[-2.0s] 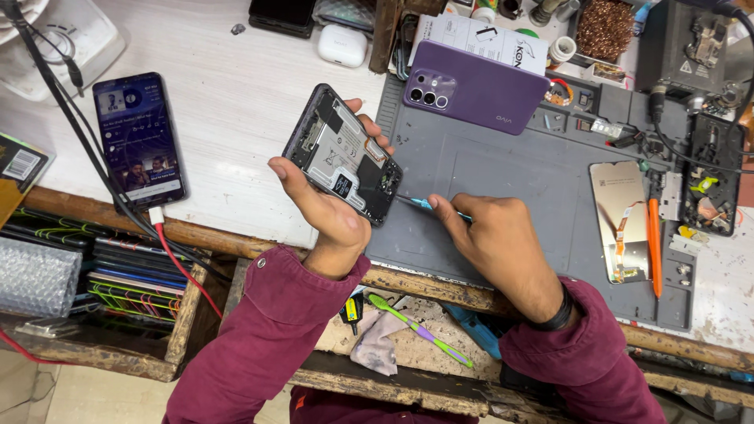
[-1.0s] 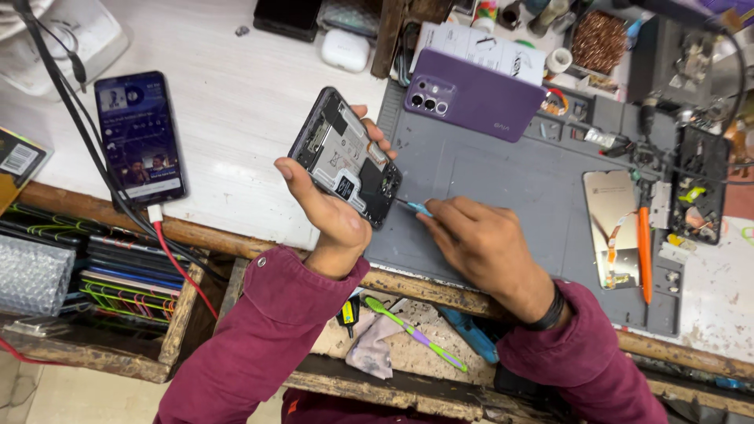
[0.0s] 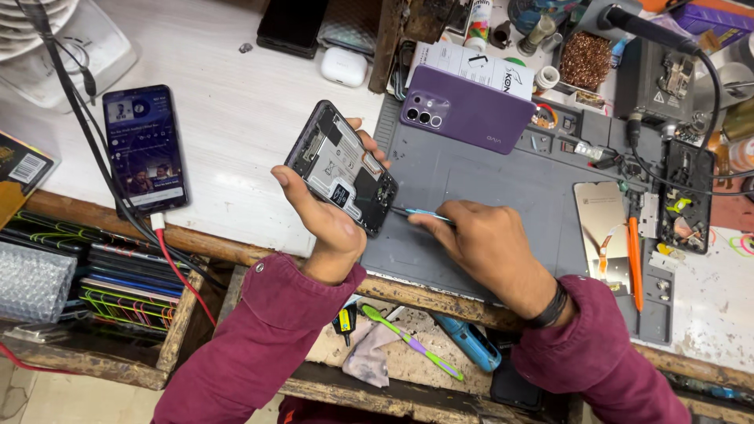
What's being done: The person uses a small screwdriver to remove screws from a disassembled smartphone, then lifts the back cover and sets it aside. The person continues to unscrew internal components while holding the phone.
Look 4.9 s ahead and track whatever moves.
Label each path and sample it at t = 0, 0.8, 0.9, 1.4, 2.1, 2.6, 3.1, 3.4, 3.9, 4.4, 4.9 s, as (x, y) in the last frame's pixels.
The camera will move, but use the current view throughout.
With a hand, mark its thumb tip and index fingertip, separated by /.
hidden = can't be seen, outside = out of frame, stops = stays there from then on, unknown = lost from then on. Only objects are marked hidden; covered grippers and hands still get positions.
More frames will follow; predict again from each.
disassembled smartphone with exposed battery: (342, 167) (346, 172) (347, 173) (350, 174) (350, 173) (347, 174) (347, 174) (349, 173) (356, 174) (347, 173) (345, 170)
small blue screwdriver: (426, 214) (433, 219) (433, 218) (438, 220) (439, 222) (432, 222) (434, 221) (443, 210) (437, 208) stops
left hand: (267, 175)/(353, 125) (266, 176)/(352, 127) (266, 177)/(352, 128) (268, 177)/(353, 129) (270, 178)/(355, 127) (270, 179)/(356, 127) (269, 176)/(355, 126) (268, 166)/(357, 125) (280, 173)/(368, 128) (269, 170)/(360, 128) (268, 169)/(359, 126)
right hand: (423, 227)/(444, 222) (437, 235)/(435, 221) (435, 229)/(442, 209) (442, 237)/(440, 230) (429, 235)/(433, 228) (425, 232)/(421, 216) (428, 227)/(425, 213) (439, 217)/(435, 202) (433, 200)/(447, 210) (420, 217)/(431, 189) (425, 208)/(431, 199)

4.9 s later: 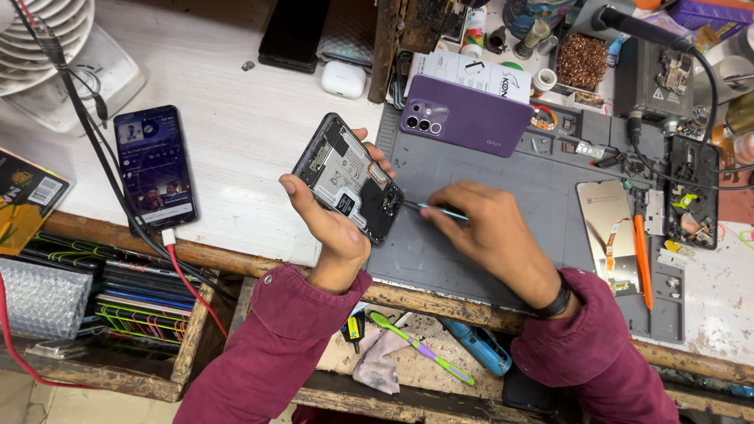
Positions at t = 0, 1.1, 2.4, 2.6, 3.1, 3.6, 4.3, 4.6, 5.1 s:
disassembled smartphone with exposed battery: (348, 178) (348, 179) (464, 228) (458, 226) (328, 114) (317, 103) (324, 108) (326, 107) (339, 113)
small blue screwdriver: (437, 211) (435, 211) (455, 167) (455, 172) (498, 177) stops
left hand: (274, 179)/(360, 134) (277, 179)/(360, 134) (444, 284)/(490, 194) (429, 273)/(480, 191) (228, 118)/(325, 67) (223, 101)/(306, 49) (233, 99)/(317, 49) (233, 99)/(317, 51) (246, 94)/(339, 54)
right hand: (427, 212)/(433, 203) (424, 213)/(431, 203) (456, 199)/(450, 162) (456, 201)/(446, 169) (385, 273)/(401, 175) (390, 319)/(400, 230) (384, 225)/(420, 154) (376, 305)/(399, 221) (423, 187)/(432, 153)

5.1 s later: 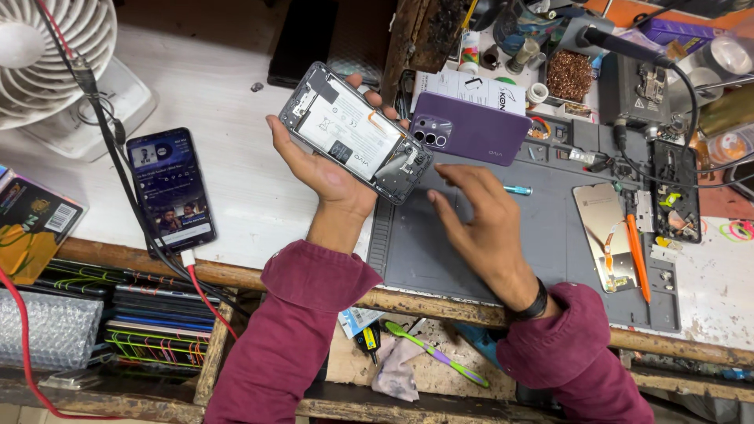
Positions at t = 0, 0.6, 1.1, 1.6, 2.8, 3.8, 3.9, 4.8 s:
disassembled smartphone with exposed battery: (355, 133) (364, 137) (386, 147) (468, 215) (350, 124) (359, 127) (377, 132) (402, 144)
left hand: (267, 119)/(354, 80) (278, 129)/(369, 87) (317, 161)/(399, 105) (460, 263)/(487, 180) (254, 140)/(346, 78) (260, 125)/(356, 81) (279, 133)/(378, 91) (328, 151)/(424, 114)
right hand: (434, 198)/(442, 166) (427, 184)/(440, 150) (425, 183)/(441, 159) (457, 178)/(495, 121) (413, 255)/(436, 150) (441, 196)/(464, 153) (436, 196)/(467, 151) (437, 199)/(432, 186)

